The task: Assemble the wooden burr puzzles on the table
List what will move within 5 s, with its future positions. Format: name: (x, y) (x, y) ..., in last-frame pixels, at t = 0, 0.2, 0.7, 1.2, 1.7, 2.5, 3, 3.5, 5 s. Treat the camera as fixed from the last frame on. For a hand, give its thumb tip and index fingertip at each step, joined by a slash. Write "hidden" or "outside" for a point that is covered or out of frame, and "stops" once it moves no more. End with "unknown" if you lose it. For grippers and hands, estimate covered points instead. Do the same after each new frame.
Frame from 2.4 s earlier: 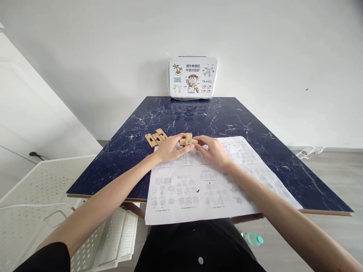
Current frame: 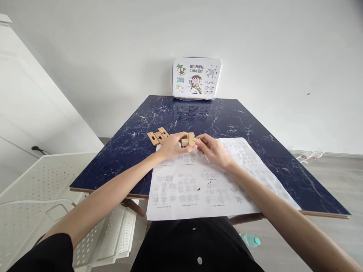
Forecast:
left hand: (197, 146)/(191, 144) (196, 142)/(192, 146) (195, 134)/(195, 145) (195, 135)/(200, 135) (196, 140)/(197, 137) (194, 136)/(197, 141) (194, 137)/(195, 140) (195, 146)/(197, 139) (195, 141)/(198, 136)
right hand: (196, 141)/(196, 145) (195, 142)/(195, 143) (195, 145)/(193, 140) stops

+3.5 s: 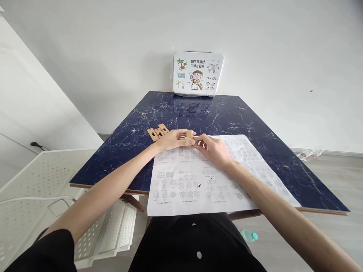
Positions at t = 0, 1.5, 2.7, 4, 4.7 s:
left hand: (195, 142)/(197, 135) (195, 137)/(198, 133) (188, 124)/(187, 133) (193, 134)/(198, 133) (192, 132)/(192, 132)
right hand: (194, 144)/(194, 143) (196, 142)/(196, 142) (200, 135)/(202, 140) (195, 140)/(196, 140) (203, 133)/(205, 133)

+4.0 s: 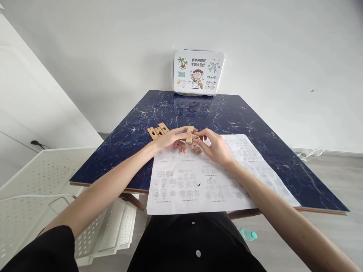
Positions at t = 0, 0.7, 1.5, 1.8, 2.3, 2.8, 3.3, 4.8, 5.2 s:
small pale wooden burr puzzle: (190, 136) (187, 131) (189, 147) (188, 147) (188, 146) hidden hidden (163, 131) (163, 131)
flat slotted wooden piece: (153, 134) (153, 134) (153, 134) (153, 134) (153, 134) (148, 135) (141, 136) stops
darker flat slotted wooden piece: (159, 132) (159, 132) (159, 132) (159, 132) (159, 132) (153, 131) (148, 134) stops
light flat slotted wooden piece: (164, 128) (164, 128) (164, 128) (164, 128) (164, 128) (158, 125) (152, 125) stops
left hand: (193, 133)/(198, 132) (192, 131)/(192, 131) (188, 136)/(186, 135) (196, 146)/(197, 139) (196, 152)/(196, 144) (179, 132)/(176, 131) (172, 130)/(175, 127) (187, 143)/(191, 145) (187, 143)/(190, 145)
right hand: (195, 139)/(196, 139) (203, 132)/(205, 132) (192, 144)/(192, 144) (195, 145)/(190, 143) (198, 141)/(195, 141) (199, 142)/(195, 143) (198, 143)/(195, 144) stops

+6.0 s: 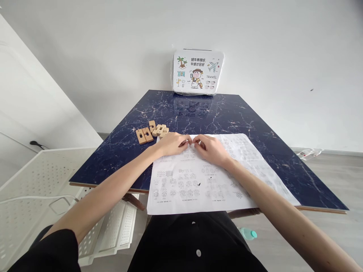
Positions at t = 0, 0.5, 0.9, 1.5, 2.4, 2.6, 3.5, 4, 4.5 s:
left hand: (187, 143)/(190, 144) (177, 129)/(179, 127) (165, 121)/(153, 112) (160, 117)/(157, 124) (157, 121)/(157, 125) (154, 128)/(158, 125) (153, 128)/(149, 130) (155, 130)/(147, 133) (149, 124)/(146, 128)

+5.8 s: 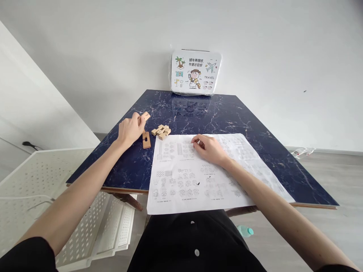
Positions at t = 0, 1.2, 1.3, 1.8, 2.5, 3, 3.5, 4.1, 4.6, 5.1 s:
darker flat slotted wooden piece: (146, 140) (146, 140) (146, 140) (147, 147) hidden hidden hidden hidden (200, 148) (200, 148)
light flat slotted wooden piece: (145, 117) (158, 127) (159, 131) (160, 133) (159, 139) (186, 128) (220, 122) (221, 122) (213, 123) (214, 123)
left hand: (142, 119)/(139, 120) (155, 125)/(151, 133) (154, 129)/(150, 135) (153, 130)/(148, 138) (150, 133)/(145, 139) (178, 119)/(172, 129) (214, 127)/(207, 135) (212, 137)/(207, 133) (196, 125)/(202, 122) (197, 123)/(201, 116)
right hand: (195, 144)/(193, 145) (196, 144)/(193, 145) (196, 144)/(193, 145) (196, 144)/(193, 145) (196, 144)/(193, 145) (195, 136)/(189, 136) (219, 117)/(222, 129) (222, 116)/(220, 128) (212, 121)/(211, 124) (214, 119)/(210, 127)

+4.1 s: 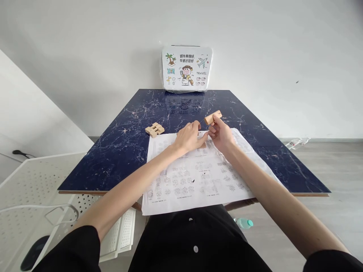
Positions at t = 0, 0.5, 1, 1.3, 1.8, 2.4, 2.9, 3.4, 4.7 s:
flat slotted wooden piece: hidden (188, 119) (186, 119) (187, 122) (185, 123) (185, 125) (183, 126) (190, 138) (184, 126)
darker flat slotted wooden piece: hidden (194, 145) (194, 145) (194, 145) (194, 145) (194, 145) (194, 145) (195, 144) (194, 133)
light flat slotted wooden piece: (213, 118) (206, 119) (206, 119) (206, 120) (203, 122) (203, 121) (203, 122) (208, 121) (203, 122)
left hand: (206, 133)/(201, 130) (189, 123)/(194, 120) (190, 120)/(194, 113) (192, 122)/(194, 117) (191, 119)/(191, 116) (191, 118)/(191, 117) (187, 113)/(188, 115) (200, 150)/(193, 143) (200, 129)/(191, 138)
right hand: (214, 112)/(214, 124) (204, 117)/(204, 121) (206, 116)/(203, 124) (207, 115)/(202, 125) (199, 121)/(199, 125) (203, 116)/(201, 123) (204, 118)/(201, 126) (207, 115)/(205, 121) (197, 124)/(202, 131)

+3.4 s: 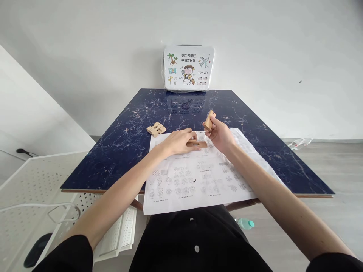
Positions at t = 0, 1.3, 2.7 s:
flat slotted wooden piece: (192, 138) (186, 126) (183, 119)
darker flat slotted wooden piece: (197, 144) (196, 133) (191, 137)
light flat slotted wooden piece: (209, 121) (205, 122) (205, 126)
left hand: (202, 150)/(195, 143) (202, 129)/(192, 138) (186, 115)/(188, 121)
right hand: (209, 115)/(207, 121) (198, 124)/(204, 131) (198, 129)/(204, 137)

